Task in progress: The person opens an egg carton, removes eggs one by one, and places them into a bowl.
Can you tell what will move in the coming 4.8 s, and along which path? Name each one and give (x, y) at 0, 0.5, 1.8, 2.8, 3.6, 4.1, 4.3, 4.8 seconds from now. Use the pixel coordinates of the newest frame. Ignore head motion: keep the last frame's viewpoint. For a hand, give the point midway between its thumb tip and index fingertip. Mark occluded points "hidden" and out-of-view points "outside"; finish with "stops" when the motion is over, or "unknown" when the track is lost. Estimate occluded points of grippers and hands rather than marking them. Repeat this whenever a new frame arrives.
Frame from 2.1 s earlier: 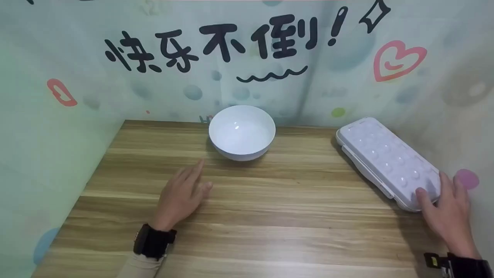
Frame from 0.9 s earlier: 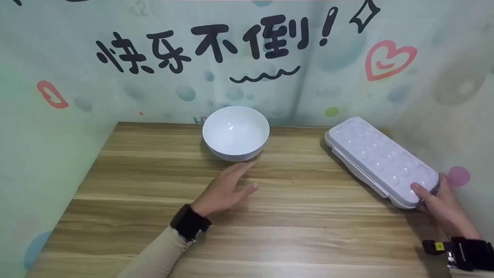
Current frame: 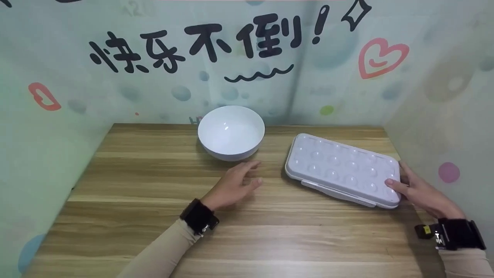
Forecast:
white plastic egg carton: (343, 171) (325, 175) (301, 183) stops
white bowl: (232, 133) (232, 133) (232, 133) (232, 133) (229, 133) (218, 139) (213, 142) (203, 151)
left hand: (259, 165) (270, 159) (249, 166) (196, 128) (199, 131) (188, 137) (183, 140) (172, 151)
right hand: (389, 163) (368, 161) (345, 166) (282, 119) (252, 127) (243, 134) (240, 137) (231, 145)

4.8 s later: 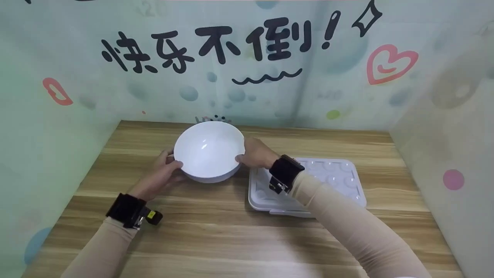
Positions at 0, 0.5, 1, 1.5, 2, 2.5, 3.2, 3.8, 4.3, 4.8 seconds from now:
white bowl: (209, 151) (204, 159) (204, 164) stops
left hand: (179, 150) (172, 158) (172, 163) (168, 151) (230, 159) (266, 186) (278, 192) (282, 184) (282, 181) (284, 180)
right hand: (237, 146) (234, 154) (232, 157) (242, 150) (294, 151) (317, 176) (316, 200) (312, 193) (313, 186) (313, 185)

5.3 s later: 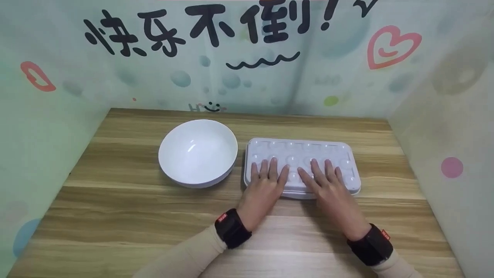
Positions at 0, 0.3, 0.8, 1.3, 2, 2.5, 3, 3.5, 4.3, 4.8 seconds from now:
white plastic egg carton: (302, 168) (301, 169) (300, 167) (300, 169) (302, 166) (301, 164) (300, 157) (300, 151) (301, 143) (301, 141)
left hand: (279, 168) (279, 169) (278, 167) (279, 174) (268, 166) (256, 162) (257, 163) (259, 161) stops
right hand: (310, 173) (310, 175) (309, 174) (308, 176) (310, 167) (317, 145) (320, 120) (317, 101) (337, 84) (339, 89)

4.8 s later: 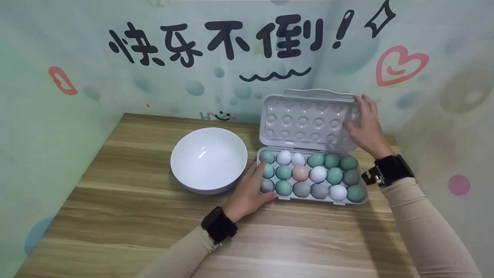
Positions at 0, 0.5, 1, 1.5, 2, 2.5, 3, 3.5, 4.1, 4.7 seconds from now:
grey egg: (266, 186) (266, 186) (266, 186) (266, 186) (266, 186) (266, 186) (266, 186) (267, 187) (269, 185) (272, 168)
left hand: (269, 170) (269, 170) (270, 170) (269, 170) (280, 168) (256, 147) (247, 143) (244, 144) (245, 143) (246, 140)
right hand: (348, 104) (347, 109) (342, 116) (339, 123) (329, 143) (299, 161) (272, 173) (264, 181) (268, 183) (271, 162)

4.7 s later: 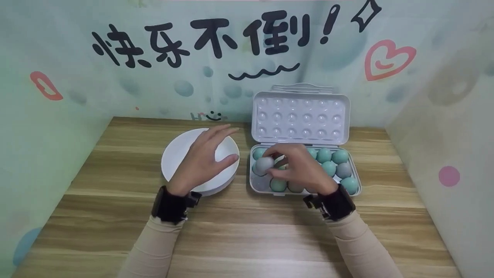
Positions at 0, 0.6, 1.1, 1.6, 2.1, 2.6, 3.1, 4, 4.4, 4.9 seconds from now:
grey egg: (264, 164) (261, 149) (258, 152) (253, 151) (215, 140) (197, 153) (196, 166) stops
left hand: (237, 138) (251, 141) (256, 147) (252, 147) (215, 137) (198, 150) (195, 163) (195, 166) (214, 155) (249, 156)
right hand: (263, 160) (264, 142) (261, 146) (262, 144) (269, 141) (277, 140) (276, 142) (277, 147) (277, 154) (277, 164)

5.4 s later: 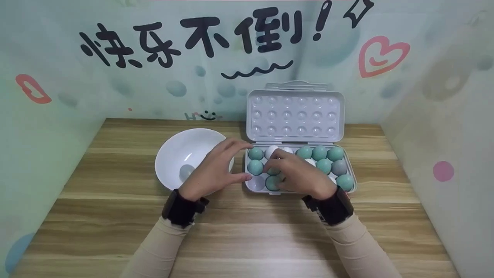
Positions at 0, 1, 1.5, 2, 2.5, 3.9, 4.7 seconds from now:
green egg: (272, 183) (272, 183) (274, 178) (276, 154) (266, 150) (231, 153) (204, 167)
left hand: (251, 156) (249, 157) (248, 154) (249, 150) (254, 148) (234, 148) (204, 163)
right hand: (270, 172) (270, 180) (271, 173) (275, 149) (266, 143) (271, 141) (272, 149)

